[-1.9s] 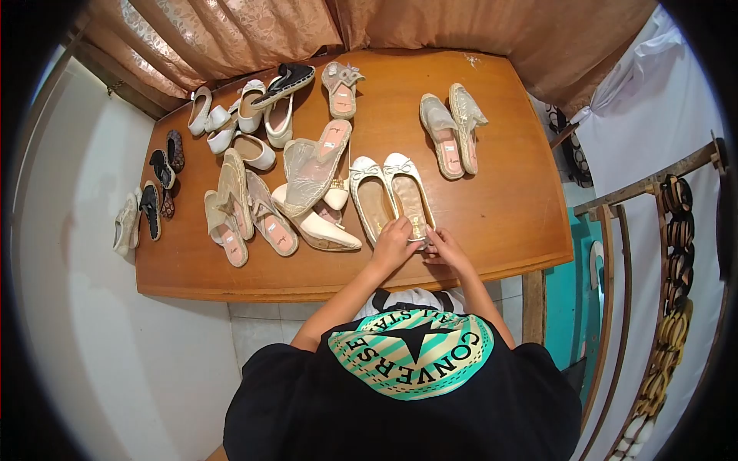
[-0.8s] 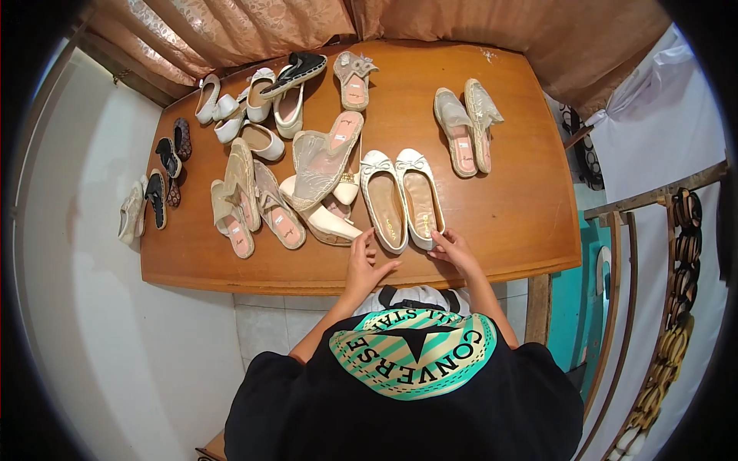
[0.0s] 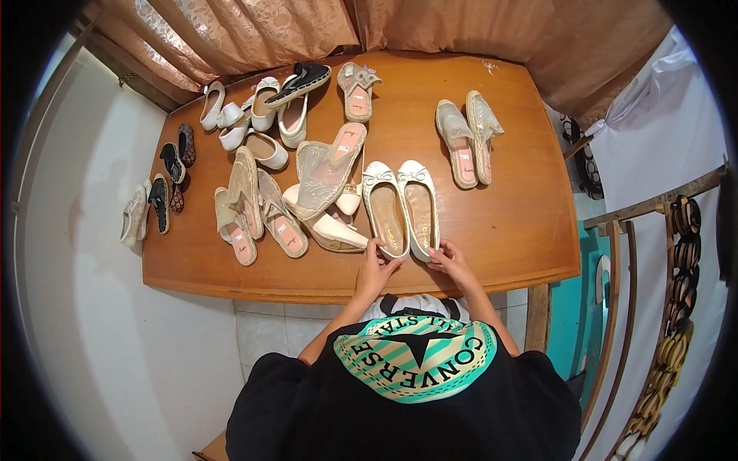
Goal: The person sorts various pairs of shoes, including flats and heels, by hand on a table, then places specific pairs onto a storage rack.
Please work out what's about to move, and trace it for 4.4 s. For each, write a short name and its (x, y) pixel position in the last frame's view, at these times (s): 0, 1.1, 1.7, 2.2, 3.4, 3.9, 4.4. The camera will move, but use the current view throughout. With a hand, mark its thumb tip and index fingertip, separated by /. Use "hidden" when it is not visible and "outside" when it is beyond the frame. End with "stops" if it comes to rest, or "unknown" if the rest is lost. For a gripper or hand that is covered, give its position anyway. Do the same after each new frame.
white ballet flat with bow: (385, 210) (385, 216) (385, 216) (381, 219) (550, 328) (559, 433) outside
white ballet flat with bow: (420, 210) (420, 213) (419, 216) (417, 217) (559, 356) (548, 455) outside
left hand: (403, 258)/(383, 245) (400, 258)/(382, 239) (397, 262)/(383, 243) (392, 263)/(379, 246) (496, 364)/(507, 345) (509, 444)/(529, 433) outside
right hand: (431, 249)/(431, 243) (434, 258)/(433, 247) (428, 264)/(443, 234) (423, 268)/(428, 246) (506, 391)/(526, 387) outside outside

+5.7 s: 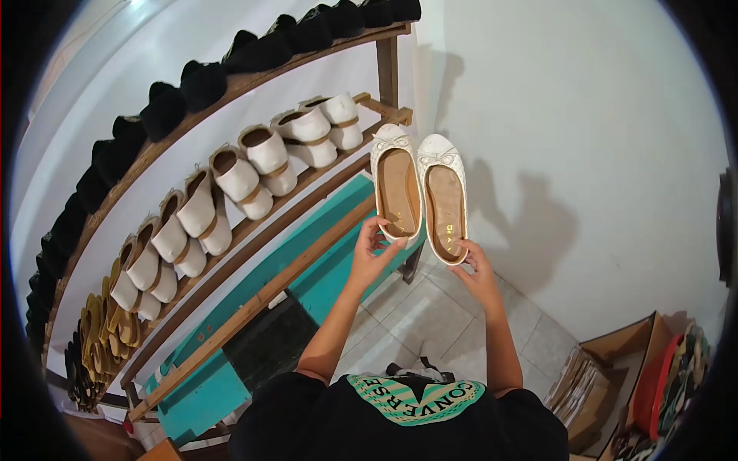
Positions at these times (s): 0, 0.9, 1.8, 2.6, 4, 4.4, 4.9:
white ballet flat with bow: (397, 184) (374, 115) (373, 114) (365, 108) stops
white ballet flat with bow: (444, 199) (422, 122) (397, 104) (399, 103) (388, 98) stops
left hand: (404, 242)/(387, 221) (400, 124)/(382, 120) (407, 118)/(386, 111) (396, 115)/(381, 108) (395, 116)/(378, 111) (394, 115)/(377, 109) (398, 112)/(380, 103)
right hand: (451, 268)/(458, 243) (455, 159)/(452, 135) (429, 111)/(419, 99) (432, 110)/(424, 101) (415, 99)/(408, 95) (414, 100)/(408, 96) (412, 103)/(411, 83)

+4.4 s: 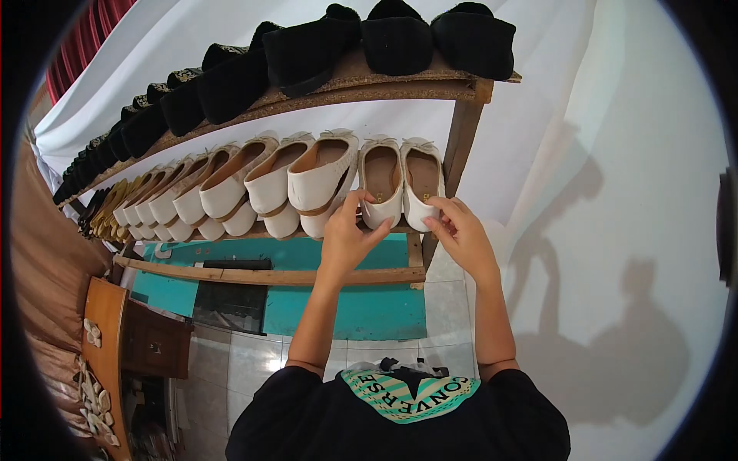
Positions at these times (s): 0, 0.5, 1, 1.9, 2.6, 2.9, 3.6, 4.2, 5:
left hand: (389, 222)/(370, 202) (397, 222)/(377, 196) (395, 221)/(367, 190) (364, 291)/(332, 274) (209, 417)/(183, 415) (182, 451)/(164, 452) outside (124, 442)/(120, 447) (111, 446)/(108, 449)
right hand: (428, 220)/(431, 204) (420, 223)/(451, 186) (414, 223)/(447, 190) (413, 278)/(433, 242) (227, 398)/(209, 374) (190, 436)/(170, 419) (153, 455)/(137, 447) (122, 432)/(111, 425) (111, 439)/(105, 433)

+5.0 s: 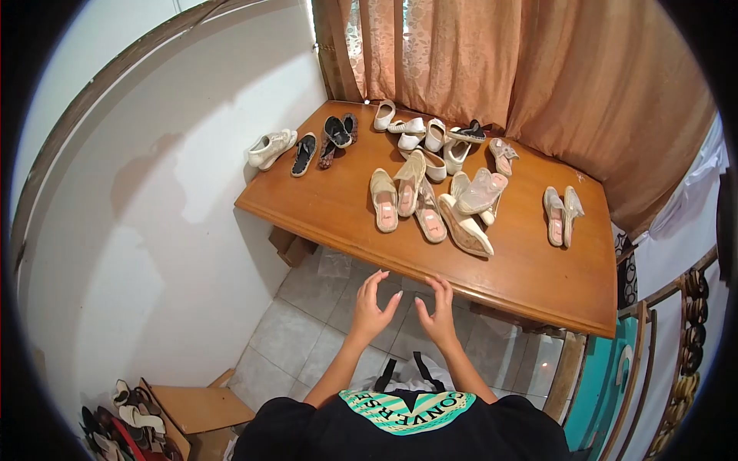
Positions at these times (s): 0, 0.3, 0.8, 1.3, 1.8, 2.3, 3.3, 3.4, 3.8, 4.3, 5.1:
white quilted ballet flat with bow: (430, 165) (430, 165) (430, 165) (430, 164) (430, 162) (434, 162) (429, 199) (428, 199) (435, 182) (434, 161) (436, 173)
beige espadrille mule: (409, 182) (409, 182) (409, 182) (411, 170) (409, 167) (408, 158) (411, 133) stops
left hand: (397, 295)/(384, 273) (397, 253)/(386, 235) (417, 207)/(405, 186) (423, 201)/(409, 178) (417, 207)/(411, 187) (414, 202)/(407, 183) (413, 206)/(409, 205) (413, 206)/(410, 205) (415, 183)/(415, 184) (405, 129)/(404, 137) (412, 134)/(404, 128)
right hand: (418, 301)/(429, 279) (426, 254)/(434, 236) (436, 195)/(439, 178) (434, 181)/(437, 168) (438, 167)/(438, 164) (442, 158)/(444, 156) (432, 211)/(441, 209) (434, 213)/(440, 210) (444, 197)/(447, 191) (446, 171)/(447, 168) (449, 183)/(449, 181)

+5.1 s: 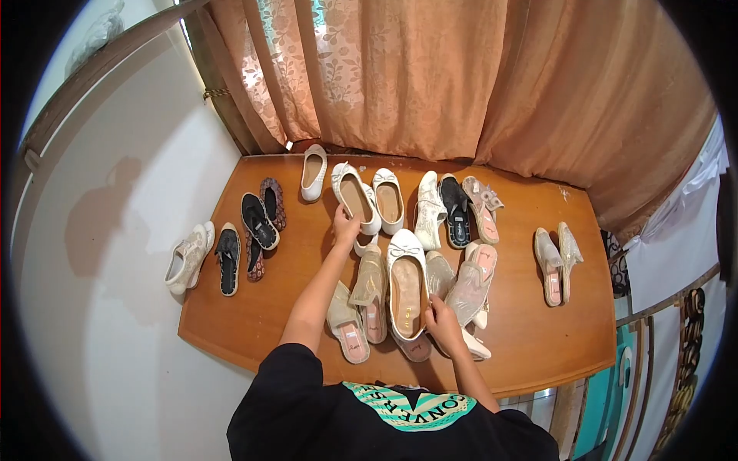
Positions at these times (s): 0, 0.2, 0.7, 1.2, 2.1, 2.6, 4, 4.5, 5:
white quilted ballet flat with bow: (407, 285) (413, 304) (413, 316) (412, 315) (412, 309) (412, 319) (416, 329) (418, 351) (479, 386)
white quilted ballet flat with bow: (356, 198) (360, 210) (373, 311) (375, 320) (374, 320) (378, 337) (373, 338) (372, 357) (445, 390)
left hand: (359, 214)/(345, 202) (355, 230)/(345, 213) (361, 335)/(353, 311) (369, 335)/(356, 317) (365, 334)/(359, 314) (379, 384)/(373, 344) (377, 382)/(358, 360) (368, 398)/(354, 374) (408, 422)/(409, 395)
right hand: (430, 309)/(429, 300) (432, 325)/(433, 322) (428, 342)/(434, 326) (397, 354)/(400, 339) (395, 344)/(394, 325) (415, 352)/(418, 340) (409, 381)/(422, 356) (402, 401)/(424, 374) (438, 432)/(467, 408)

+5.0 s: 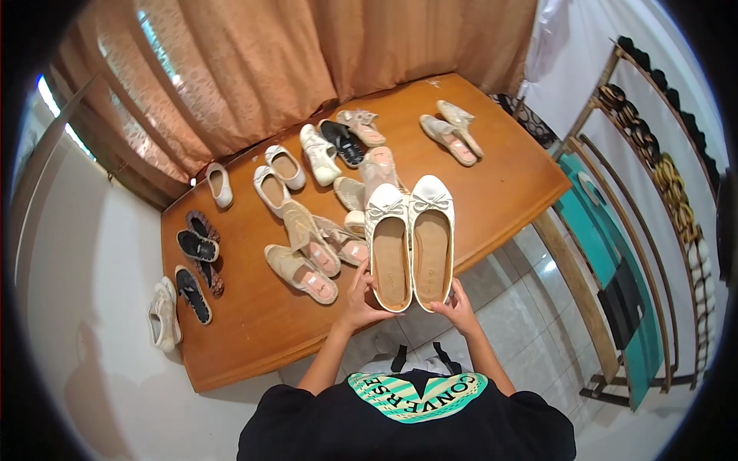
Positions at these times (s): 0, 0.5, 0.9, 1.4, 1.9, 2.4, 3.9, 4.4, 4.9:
white quilted ballet flat with bow: (432, 243) (557, 281) (628, 331) (651, 387) (666, 392) (670, 396) hidden hidden hidden
white quilted ballet flat with bow: (389, 248) (524, 273) (612, 316) (654, 364) (670, 371) (675, 377) hidden hidden hidden
left hand: (396, 312)/(377, 286) (507, 336)/(505, 306) (585, 363)/(594, 337) (626, 388)/(641, 368) (649, 385)/(662, 370) (658, 388)/(668, 375) unknown
right hand: (430, 305)/(441, 272) (539, 337)/(569, 303) (602, 373)/(624, 352) (628, 405)/(640, 403) (650, 401)/(657, 406) (658, 402)/(662, 408) unknown

